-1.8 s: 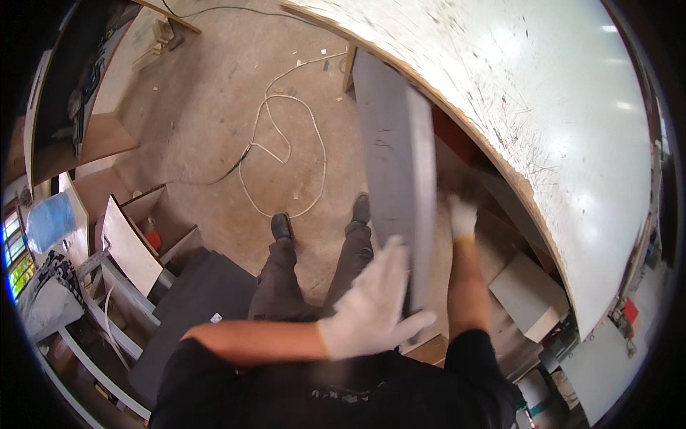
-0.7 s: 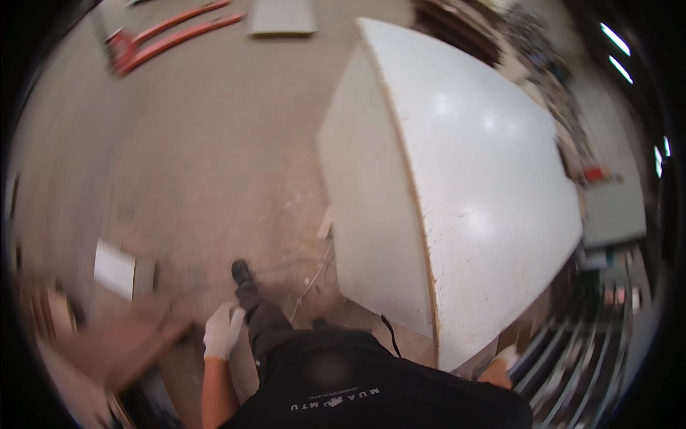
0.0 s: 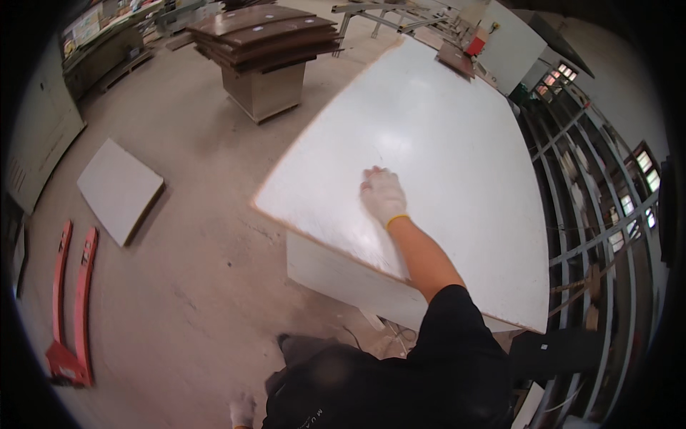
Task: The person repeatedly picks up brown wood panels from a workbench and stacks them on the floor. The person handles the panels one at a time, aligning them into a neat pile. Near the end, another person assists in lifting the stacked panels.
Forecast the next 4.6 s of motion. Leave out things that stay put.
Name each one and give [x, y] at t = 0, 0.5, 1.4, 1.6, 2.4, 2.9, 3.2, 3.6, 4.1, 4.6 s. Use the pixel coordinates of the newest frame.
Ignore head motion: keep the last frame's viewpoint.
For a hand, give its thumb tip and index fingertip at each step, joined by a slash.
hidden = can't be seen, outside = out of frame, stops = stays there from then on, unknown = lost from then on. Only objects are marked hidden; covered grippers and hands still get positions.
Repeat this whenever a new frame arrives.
wide brown wood panel: [454, 59] [454, 59] [454, 59] [454, 59] [454, 65] [417, 44] [387, 39] [345, 19] [299, 31] [295, 36]
left hand: [253, 400]/[246, 395] [153, 284]/[157, 288] [302, 77]/[301, 83] [342, 59]/[345, 65] [387, 64]/[391, 65] [372, 59]/[378, 65] [356, 48]/[358, 54] [313, 20]/[314, 25] [237, 45]/[235, 56] [222, 53]/[213, 67]
right hand: [368, 187]/[371, 177] [321, 140]/[332, 132] [402, 109]/[412, 107] [432, 114]/[440, 116] [477, 100]/[483, 107] [404, 83]/[420, 88] [361, 66]/[366, 74] [401, 58]/[396, 61] [326, 47]/[326, 48] [324, 39]/[318, 41]

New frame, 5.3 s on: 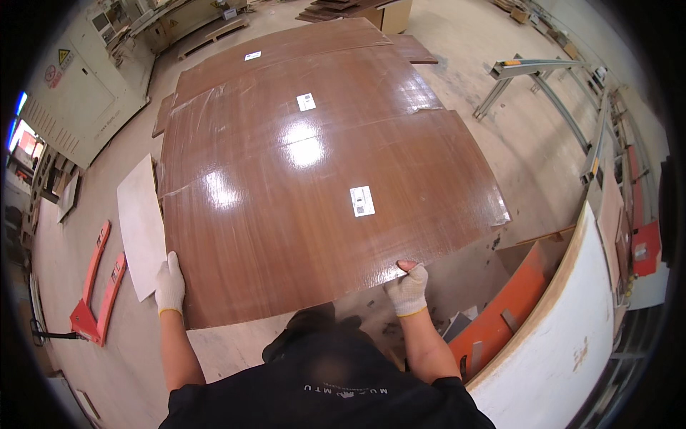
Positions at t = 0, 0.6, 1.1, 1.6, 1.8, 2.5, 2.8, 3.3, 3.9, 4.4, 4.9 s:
wide brown wood panel: [327, 209] [334, 207] [376, 196] [511, 182] [511, 182] [511, 182] [511, 182] [356, 214] [283, 71] [275, 60] [281, 58]
small brown wood panel: [626, 251] [626, 251] [626, 251] [626, 251] [593, 319] [567, 316] [546, 385] stops
left hand: [171, 252]/[172, 265] [169, 256]/[168, 262] [220, 181]/[200, 170] [464, 122]/[460, 103] [521, 160]/[523, 146] [519, 330]/[505, 324] [422, 238]/[422, 228] [181, 303]/[184, 296] [137, 139]/[137, 135] [180, 92]/[176, 96] [232, 97]/[230, 105]
right hand: [400, 266]/[397, 258] [381, 272]/[378, 265] [369, 273]/[359, 269] [577, 312]/[582, 317] [586, 311]/[589, 318] [523, 326]/[539, 326] [505, 249]/[491, 242] [494, 249]/[492, 241] [454, 71]/[450, 67] [406, 40]/[405, 38] [545, 206]/[551, 206]

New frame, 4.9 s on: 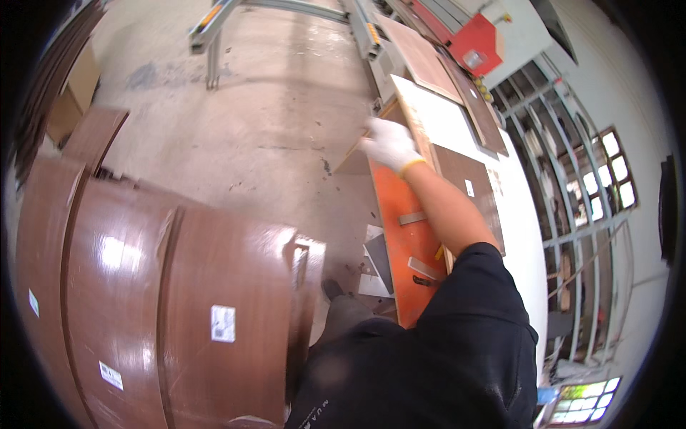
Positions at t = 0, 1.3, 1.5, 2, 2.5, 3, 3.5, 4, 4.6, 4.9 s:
small brown wood panel: [469, 198] [469, 198] [469, 198] [469, 198] [469, 198] [469, 198] [486, 275] [493, 273] [514, 249] [514, 249]
brown wood panel: [473, 104] [508, 151] [479, 172] [375, 102] [238, 415] [228, 374] [219, 363] stops
long brown wood panel: hidden [524, 196] [524, 196] [524, 196] [524, 196] [524, 196] [524, 196] [524, 196] [524, 196] [485, 130]
left hand: [88, 406]/[94, 406] [493, 166]/[491, 167] [475, 170]/[472, 172] [266, 208]/[272, 152] outside outside [261, 397]/[236, 389] [241, 377]/[216, 370] [406, 263]/[411, 240] [446, 219]/[435, 201]
right hand: [362, 141]/[366, 129] [537, 229]/[528, 210] [513, 203]/[496, 191] [467, 167]/[448, 139] [322, 340]/[292, 326] [298, 379]/[307, 383] [513, 288]/[516, 292] [502, 294]/[507, 292] [504, 202]/[497, 199] [498, 177]/[492, 177]

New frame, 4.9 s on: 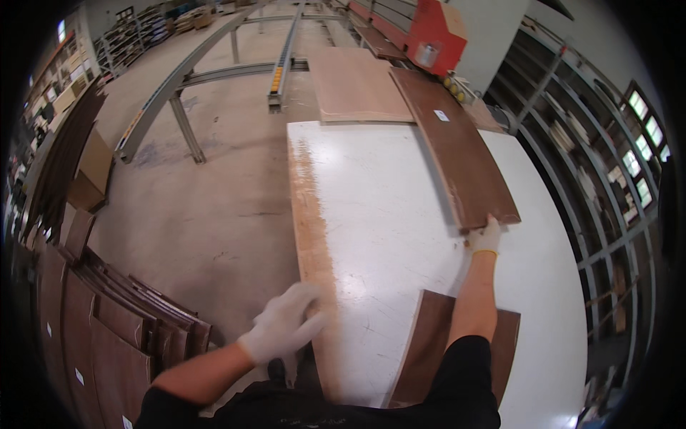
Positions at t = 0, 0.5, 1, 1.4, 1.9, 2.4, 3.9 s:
long brown wood panel: [456, 148] [390, 182] [232, 268] [102, 362] [94, 390] [92, 381] [86, 372]
left hand: [325, 319]/[318, 293] [343, 222]/[344, 205] [117, 365]/[118, 342] unknown
right hand: [487, 213]/[481, 212] [393, 260]/[389, 244] [387, 185]/[365, 180] [133, 271]/[129, 260] [92, 343]/[91, 337] [95, 334]/[95, 331] [153, 347]/[158, 346]

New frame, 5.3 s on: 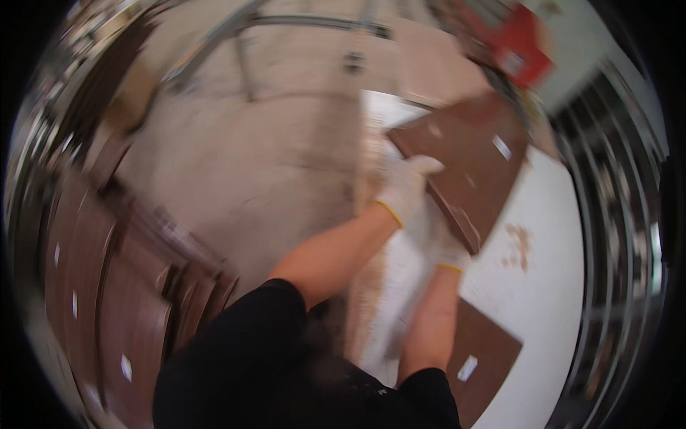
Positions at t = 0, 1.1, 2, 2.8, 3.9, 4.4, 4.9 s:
brown wood panel: [472, 161] [130, 382] [130, 378] [131, 374] [134, 306] stops
brown wood panel: hidden [160, 375] [160, 375] [160, 375] [160, 375] [513, 167] [469, 174]
left hand: [436, 163]/[439, 153] [124, 421]/[132, 423] outside outside [209, 398]/[192, 387] [334, 294]/[343, 280] [451, 188]/[457, 191]
right hand: [458, 209]/[460, 192] [177, 335]/[180, 328] [208, 257]/[207, 253] [188, 242]/[187, 225] [522, 202]/[522, 206] [526, 194]/[522, 195] [462, 229]/[447, 219]

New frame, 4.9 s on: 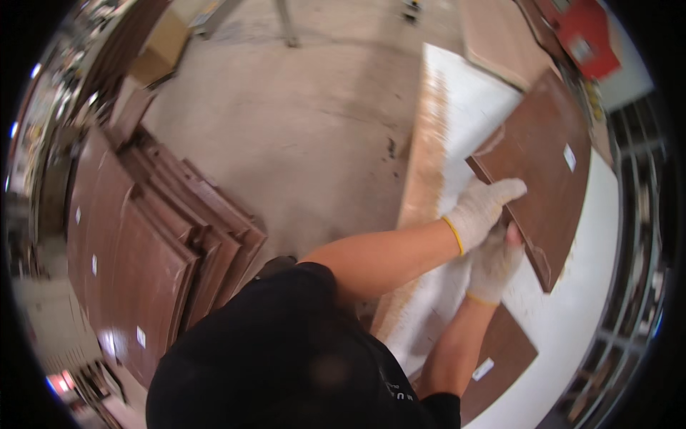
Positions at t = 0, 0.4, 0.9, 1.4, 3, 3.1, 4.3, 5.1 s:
brown wood panel: [538, 166] [427, 169] [83, 241] [79, 232] [82, 209] stops
long brown wood panel: [541, 27] [541, 27] [541, 27] [541, 27] [541, 27] [541, 27] [498, 161] [112, 273]
left hand: [518, 179]/[522, 183] [317, 183]/[330, 161] [70, 306]/[68, 294] [133, 316]/[120, 315] [120, 310]/[114, 307] [118, 302]/[112, 296] [371, 122]/[391, 120] [101, 340]/[110, 340]
right hand: [516, 225]/[502, 209] [539, 170]/[525, 153] [155, 112]/[158, 91] [84, 205]/[86, 196] [381, 149]/[386, 138] [483, 174]/[487, 162] [571, 214]/[555, 173] [170, 183]/[164, 177]

